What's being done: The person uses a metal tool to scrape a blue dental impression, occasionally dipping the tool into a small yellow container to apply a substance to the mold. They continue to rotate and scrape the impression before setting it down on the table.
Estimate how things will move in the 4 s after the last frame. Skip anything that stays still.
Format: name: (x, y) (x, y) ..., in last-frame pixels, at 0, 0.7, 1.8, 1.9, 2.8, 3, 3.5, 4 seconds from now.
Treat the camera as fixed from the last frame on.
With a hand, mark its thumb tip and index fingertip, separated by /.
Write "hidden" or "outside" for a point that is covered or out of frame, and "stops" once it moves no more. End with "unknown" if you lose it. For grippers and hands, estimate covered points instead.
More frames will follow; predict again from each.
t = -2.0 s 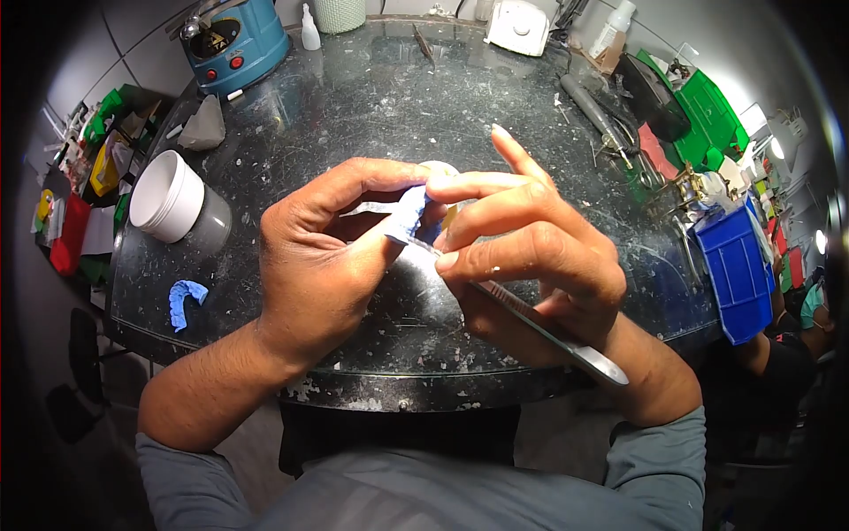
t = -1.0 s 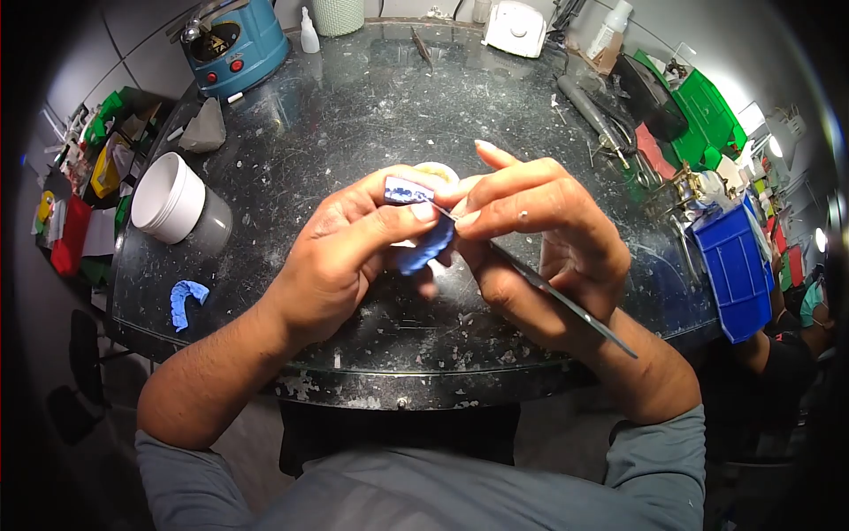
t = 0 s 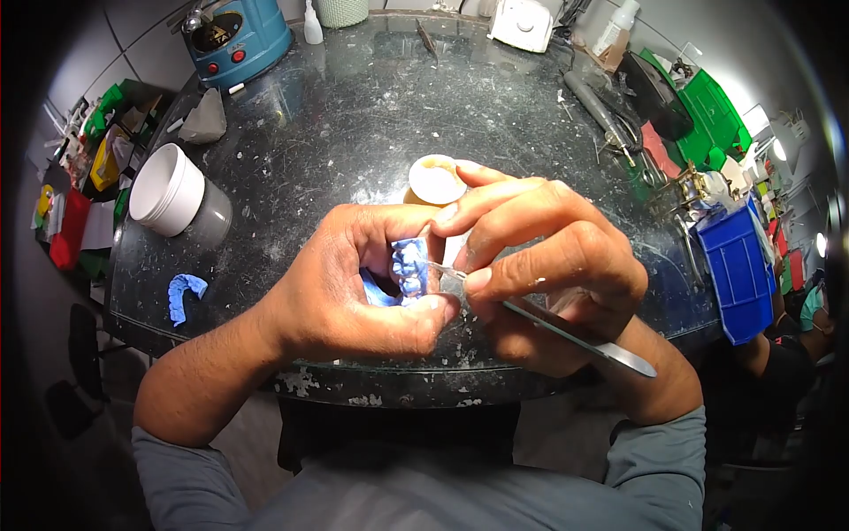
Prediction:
blue dental arch model: (406, 269) (403, 256) (434, 184) (444, 170) (460, 144) (462, 142) (459, 137) (451, 122)
metal scalpel: (541, 316) (544, 289) (636, 133) (604, 133) (610, 167) (616, 178) (608, 179) (593, 195)
left hand: (446, 315)/(448, 286) (445, 299)/(414, 279) (359, 133)/(448, 149) (367, 133)/(444, 139) (421, 222)/(426, 110) (421, 222)/(423, 105) (433, 222)/(431, 105) (415, 197)/(416, 90)
right hand: (468, 285)/(486, 285) (485, 280)/(492, 258) (583, 152)/(556, 119) (537, 160)/(527, 134) (494, 185)/(509, 130) (494, 181)/(509, 128) (495, 184)/(512, 131) (488, 185)/(505, 137)

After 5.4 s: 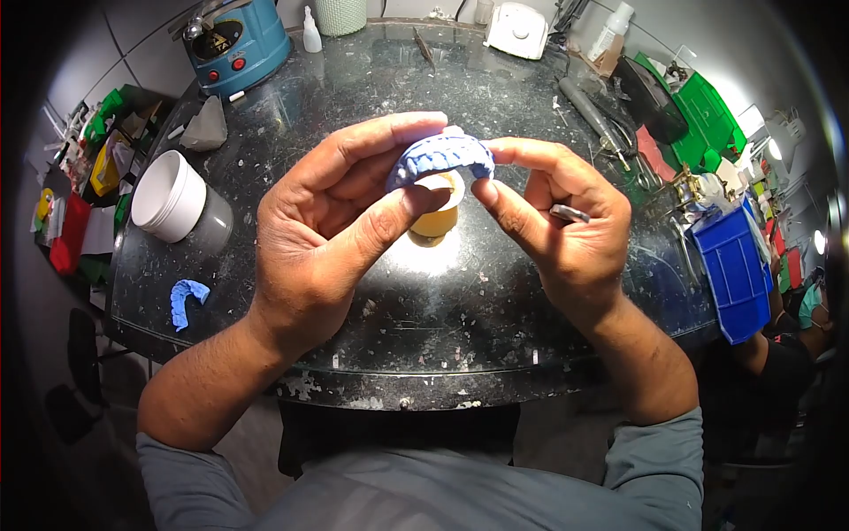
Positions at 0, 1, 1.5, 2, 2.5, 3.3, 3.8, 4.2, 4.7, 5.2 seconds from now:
blue dental arch model: (442, 155) (420, 151) (416, 158) (424, 177) (416, 186) (408, 189) (408, 190) (410, 191) (410, 191) (402, 201)
metal scalpel: (568, 214) (632, 192) (610, 203) (547, 242) (541, 262) (526, 264) (525, 264) (520, 264) (525, 267) (523, 279)
left hand: (415, 196)/(420, 109) (407, 171)/(425, 118) (413, 180)/(429, 118) (421, 185)/(438, 145) (425, 204)/(441, 160) (419, 208)/(437, 166) (423, 207)/(439, 171) (426, 205)/(436, 164) (422, 200)/(432, 156) (417, 206)/(425, 157)
right hand: (477, 196)/(485, 148) (572, 160)/(515, 174) (602, 159)/(533, 120) (486, 231)/(490, 190) (487, 229)/(486, 206) (474, 233)/(464, 207) (468, 234)/(463, 209) (463, 237)/(461, 211) (472, 245)/(470, 214) (473, 259)/(471, 235)

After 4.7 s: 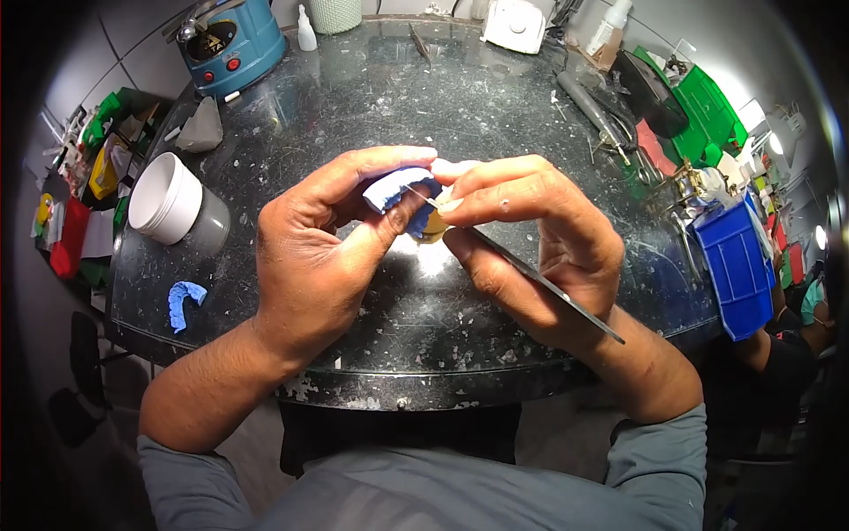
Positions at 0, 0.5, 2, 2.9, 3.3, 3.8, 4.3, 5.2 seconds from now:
blue dental arch model: (402, 189) (393, 199) (389, 202) (387, 200) (388, 201) (426, 190) (424, 198) (460, 140)
metal scalpel: (520, 265) (518, 278) (517, 280) (515, 283) (510, 285) (557, 229) (657, 253) (576, 142)
left hand: (415, 198)/(425, 153) (408, 204)/(416, 154) (404, 205)/(411, 161) (416, 199)/(409, 162) (413, 201)/(406, 162) (425, 188)/(437, 161) (401, 156)/(444, 156) (381, 162)/(422, 151)
right hand: (466, 243)/(462, 212) (467, 258)/(462, 234) (468, 261)/(453, 244) (463, 275)/(451, 260) (459, 273)/(445, 259) (507, 218)/(499, 177) (604, 177)/(558, 99) (494, 174)/(492, 160)

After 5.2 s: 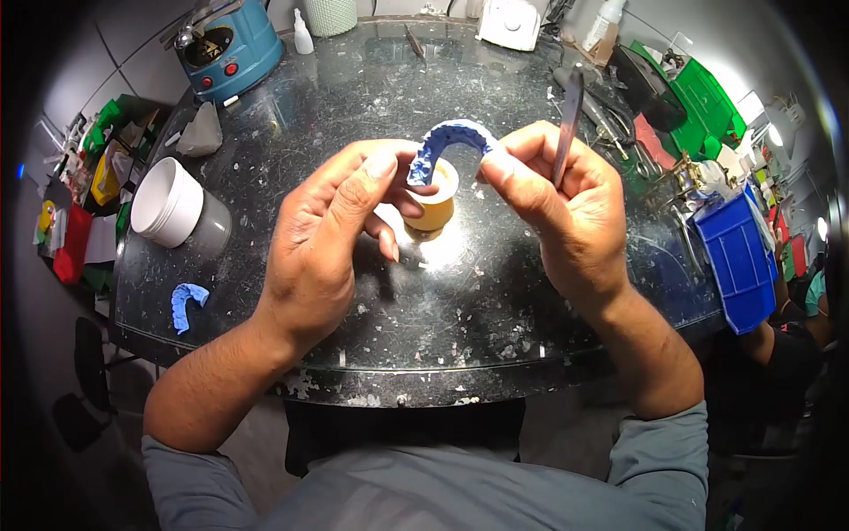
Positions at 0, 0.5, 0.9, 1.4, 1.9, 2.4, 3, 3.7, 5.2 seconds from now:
blue dental arch model: (451, 137) (443, 118) (431, 110) (427, 114) (426, 137) (480, 133) (472, 149) stops
blue dental arch model: (184, 296) (184, 296) (184, 296) (184, 296) (184, 296) (182, 313) (179, 333) (297, 197) (343, 137)
metal scalpel: (566, 135) (542, 131) (535, 130) (537, 132) (539, 135) (538, 107) (536, 86) (562, 126) (513, 155)
left hand: (374, 160)/(415, 149) (399, 173)/(405, 152) (388, 164)/(393, 149) (385, 160)/(395, 148) (388, 162)/(396, 132) (108, 102)/(127, 72) (182, 299)/(173, 286) (242, 115)/(341, 197) (323, 139)/(350, 124)
right hand: (485, 169)/(484, 156) (473, 167)/(477, 134) (473, 163)/(470, 143) (479, 160)/(471, 139) (469, 168)/(470, 141) (515, 125)/(513, 130) (519, 111)/(508, 107) (567, 103)/(522, 89) (485, 160)/(470, 151)

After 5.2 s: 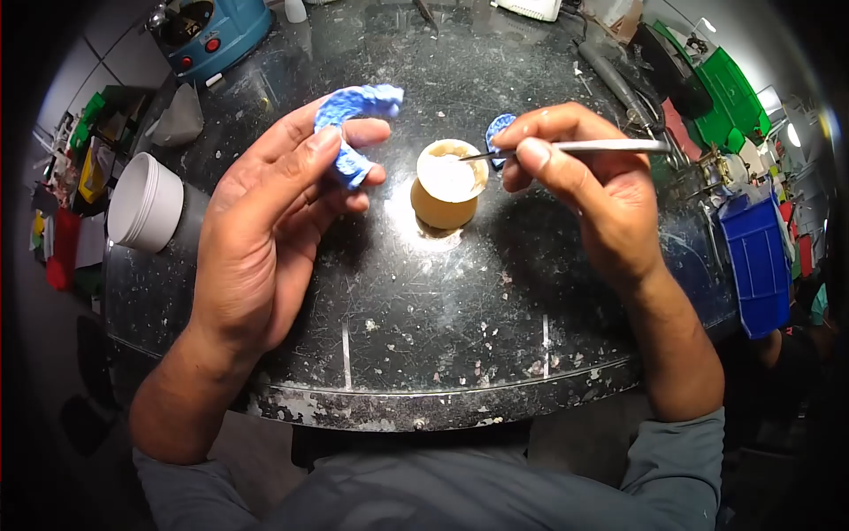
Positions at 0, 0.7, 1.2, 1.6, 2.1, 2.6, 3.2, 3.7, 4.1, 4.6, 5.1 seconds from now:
blue dental arch model: (342, 119) (327, 144) (348, 178) (361, 184) (335, 170) (330, 183) (352, 216) (353, 213) (356, 213) (353, 210) (348, 204)
metal scalpel: (564, 147) (568, 138) (566, 140) (558, 146) (550, 143) (569, 149) (526, 285) (522, 282) stops
left hand: (314, 123)/(352, 99) (383, 176)/(344, 70) (404, 216)/(361, 87) (416, 221)/(378, 100) (394, 202)/(356, 94) (384, 198)/(314, 82) (379, 226)/(297, 98) (380, 221)/(318, 102) (379, 222)/(324, 95) (386, 221)/(332, 99) (391, 217)/(341, 97)
right hand: (531, 152)/(507, 137) (579, 109)/(525, 123) (565, 120)/(520, 135) (553, 126)/(511, 145) (557, 117)/(509, 139) (587, 165)/(545, 98) (479, 304)/(507, 260) (481, 270)/(496, 241) (489, 268)/(500, 235) (488, 273)/(497, 237) (490, 263)/(497, 234)

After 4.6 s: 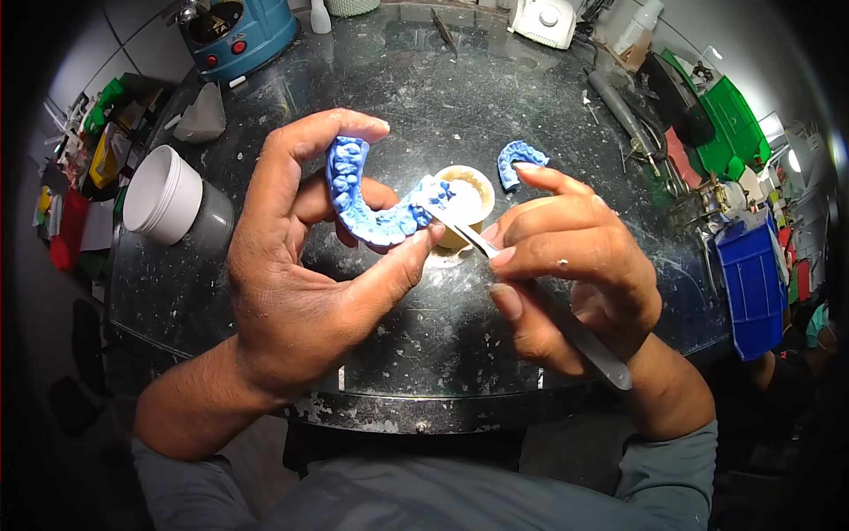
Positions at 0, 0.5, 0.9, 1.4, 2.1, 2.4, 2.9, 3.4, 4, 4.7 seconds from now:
blue dental arch model: (373, 222) (369, 216) (369, 215) (378, 220) (384, 217) (389, 225) (388, 224) (378, 214) (390, 218) (399, 199)
metal scalpel: (531, 292) (528, 290) (525, 292) (543, 287) (539, 296) (547, 289) (539, 298) (576, 221) (577, 196) (590, 183)
left hand: (408, 234)/(370, 120) (414, 230)/(376, 118) (414, 234)/(378, 118) (404, 231)/(370, 90) (412, 244)/(386, 87) (418, 244)/(394, 90) (413, 245)/(396, 91) (421, 232)/(372, 86) (435, 245)/(408, 120) (434, 243)/(400, 99)
right hand: (498, 285)/(509, 253) (500, 277)/(510, 250) (499, 275)/(505, 256) (511, 276)/(522, 249) (502, 281)/(504, 259) (513, 275)/(526, 252) (500, 280)/(511, 258) (578, 215)/(579, 187) (550, 195)/(549, 179) (661, 158)/(538, 130)

